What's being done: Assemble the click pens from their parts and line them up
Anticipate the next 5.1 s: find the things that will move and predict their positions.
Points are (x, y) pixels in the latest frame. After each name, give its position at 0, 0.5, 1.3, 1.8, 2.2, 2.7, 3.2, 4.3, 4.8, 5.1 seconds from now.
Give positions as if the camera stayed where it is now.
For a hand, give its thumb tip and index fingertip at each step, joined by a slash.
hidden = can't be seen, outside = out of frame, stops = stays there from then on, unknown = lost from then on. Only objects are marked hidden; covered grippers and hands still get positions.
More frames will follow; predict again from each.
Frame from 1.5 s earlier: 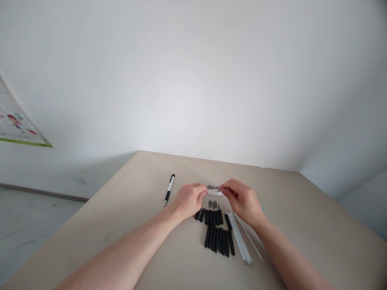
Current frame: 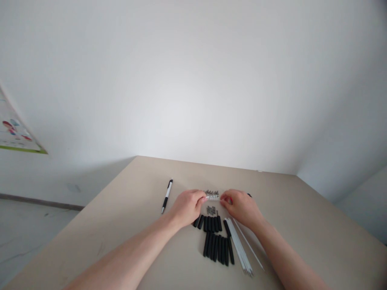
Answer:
black plastic pen tube: (231, 251) (231, 251) (231, 251) (229, 252) (225, 209) (224, 190) (221, 190) (212, 199) stops
right hand: (225, 200)/(221, 200) (228, 213)/(226, 216) (235, 244)/(231, 241) (236, 255)/(228, 251) (229, 213)/(225, 211) (224, 186)/(224, 185) (223, 186)/(225, 187) (216, 196)/(219, 209) (216, 196)/(221, 210) (216, 196)/(224, 210)

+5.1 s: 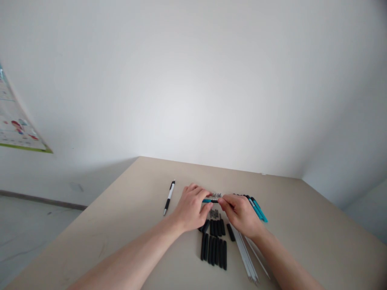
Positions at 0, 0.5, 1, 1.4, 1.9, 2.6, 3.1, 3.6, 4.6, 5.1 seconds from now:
teal click pen: (206, 201) (207, 201) (208, 202) (207, 200) (202, 191) (201, 191) (203, 193) (203, 195) (206, 200) (206, 200)
black plastic pen tube: (215, 201) (215, 202) (215, 202) (214, 200) (210, 190) (208, 189) (210, 194) (211, 195) (215, 200) (214, 199)
black rubber pen grip: (223, 227) (223, 227) (223, 227) (223, 227) (222, 226) (223, 195) (224, 195) (224, 196) (224, 199) (222, 198)
left hand: (210, 204)/(212, 201) (209, 202)/(211, 204) (210, 203)/(211, 205) (207, 199)/(209, 203) (201, 193)/(205, 195) (200, 191)/(204, 195) (201, 194)/(206, 198) (201, 195)/(207, 199) (207, 201)/(210, 206) (207, 201)/(209, 207)
right hand: (219, 199)/(227, 214) (219, 199)/(227, 214) (219, 200)/(227, 214) (218, 199)/(225, 213) (221, 236)/(217, 223) (226, 200)/(218, 192) (227, 197)/(220, 194) (226, 198)/(220, 195) (225, 199)/(219, 200) (224, 199)/(216, 198)

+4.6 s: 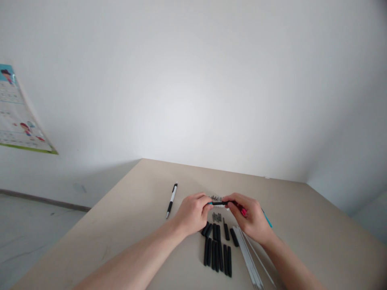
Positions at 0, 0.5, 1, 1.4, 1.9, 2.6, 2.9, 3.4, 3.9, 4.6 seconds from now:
left hand: (210, 205)/(213, 210) (210, 205)/(212, 211) (213, 202)/(213, 206) (213, 203)/(214, 206) (213, 204)/(214, 208) (212, 205)/(215, 209) (212, 205)/(214, 211) (211, 206)/(215, 211) (218, 209)/(216, 213) (225, 206)/(214, 211)

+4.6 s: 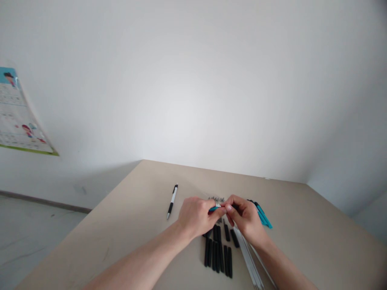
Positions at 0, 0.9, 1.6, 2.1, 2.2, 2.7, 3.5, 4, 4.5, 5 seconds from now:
teal click pen: (213, 209) (212, 207) (211, 208) (216, 208) (215, 208) (205, 199) (205, 201) (207, 202) (210, 202) (211, 205)
black plastic pen tube: hidden (221, 205) (221, 206) (223, 208) (222, 207) (214, 197) (215, 198) (214, 200) hidden hidden
black rubber pen grip: hidden (228, 205) (229, 207) (231, 207) (231, 207) (225, 198) (229, 196) (223, 198) (219, 200) (220, 201)
left hand: (225, 208)/(215, 212) (223, 206)/(213, 215) (225, 207)/(210, 215) (224, 209)/(213, 212) (225, 209)/(213, 212) (213, 198)/(203, 206) (214, 201)/(203, 209) (211, 204)/(206, 211) (212, 204)/(208, 213) (213, 207)/(213, 214)
right hand: (224, 204)/(224, 212) (228, 202)/(222, 202) (229, 200)/(221, 198) (231, 196)/(229, 195) (231, 197)/(230, 195) (228, 198)/(222, 192) (232, 194)/(233, 191) (225, 198)/(226, 194) (225, 198)/(223, 198) (223, 201)/(220, 201)

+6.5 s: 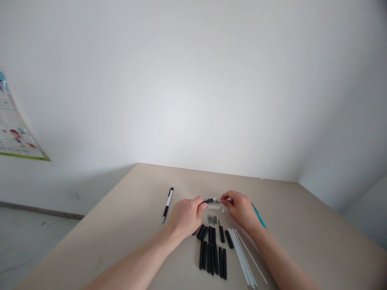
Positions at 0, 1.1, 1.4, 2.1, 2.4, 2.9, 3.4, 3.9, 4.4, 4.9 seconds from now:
teal click pen: (204, 202) (205, 206) (207, 206) (204, 207) (205, 208) (203, 209) (204, 207) (205, 191) (199, 197) (198, 197)
black rubber pen grip: (209, 201) (211, 205) (213, 206) (213, 207) (212, 208) (210, 209) (210, 208) (215, 197) (208, 206) (206, 207)
left hand: (204, 203)/(201, 209) (207, 207)/(204, 212) (207, 205)/(203, 215) (208, 208)/(211, 209) (207, 208)/(211, 211) (205, 208)/(208, 211) (205, 207)/(205, 209) (200, 191)/(197, 196) (199, 190)/(195, 182) (197, 189)/(187, 181)
right hand: (225, 200)/(221, 202) (219, 201)/(217, 208) (218, 201)/(223, 214) (217, 204)/(227, 221) (216, 203)/(223, 219) (214, 206)/(225, 221) (213, 206)/(225, 222) (220, 198)/(223, 214) (211, 206)/(217, 227) (208, 209)/(218, 233)

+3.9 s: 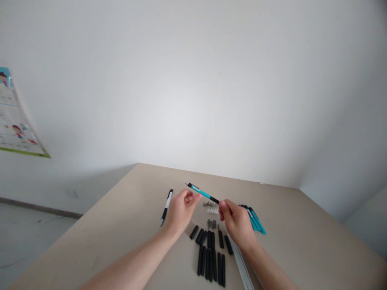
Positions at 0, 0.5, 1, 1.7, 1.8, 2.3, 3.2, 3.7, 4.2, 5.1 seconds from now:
teal click pen: (204, 194) (198, 201) (197, 201) (199, 218) (199, 218) (173, 192) (160, 199) hidden hidden (159, 202)
black rubber pen grip: (215, 201) (207, 210) (205, 211) (199, 233) (199, 233) (173, 202) hidden hidden hidden hidden
silver pen tip cone: hidden hidden hidden (198, 247) (198, 246) (174, 210) (153, 217) hidden hidden hidden
left hand: (199, 194)/(196, 199) (198, 193)/(195, 185) (197, 192)/(187, 184) (206, 200)/(201, 189) (206, 201)/(201, 189) (176, 178)/(173, 176) (165, 190)/(163, 188) (171, 195)/(167, 198) (174, 193)/(172, 197) (165, 193)/(162, 194)
right hand: (220, 202)/(222, 218) (211, 210)/(216, 232) (207, 213)/(216, 238) (208, 212)/(211, 230) (208, 213)/(212, 231) (211, 210)/(212, 227) stops

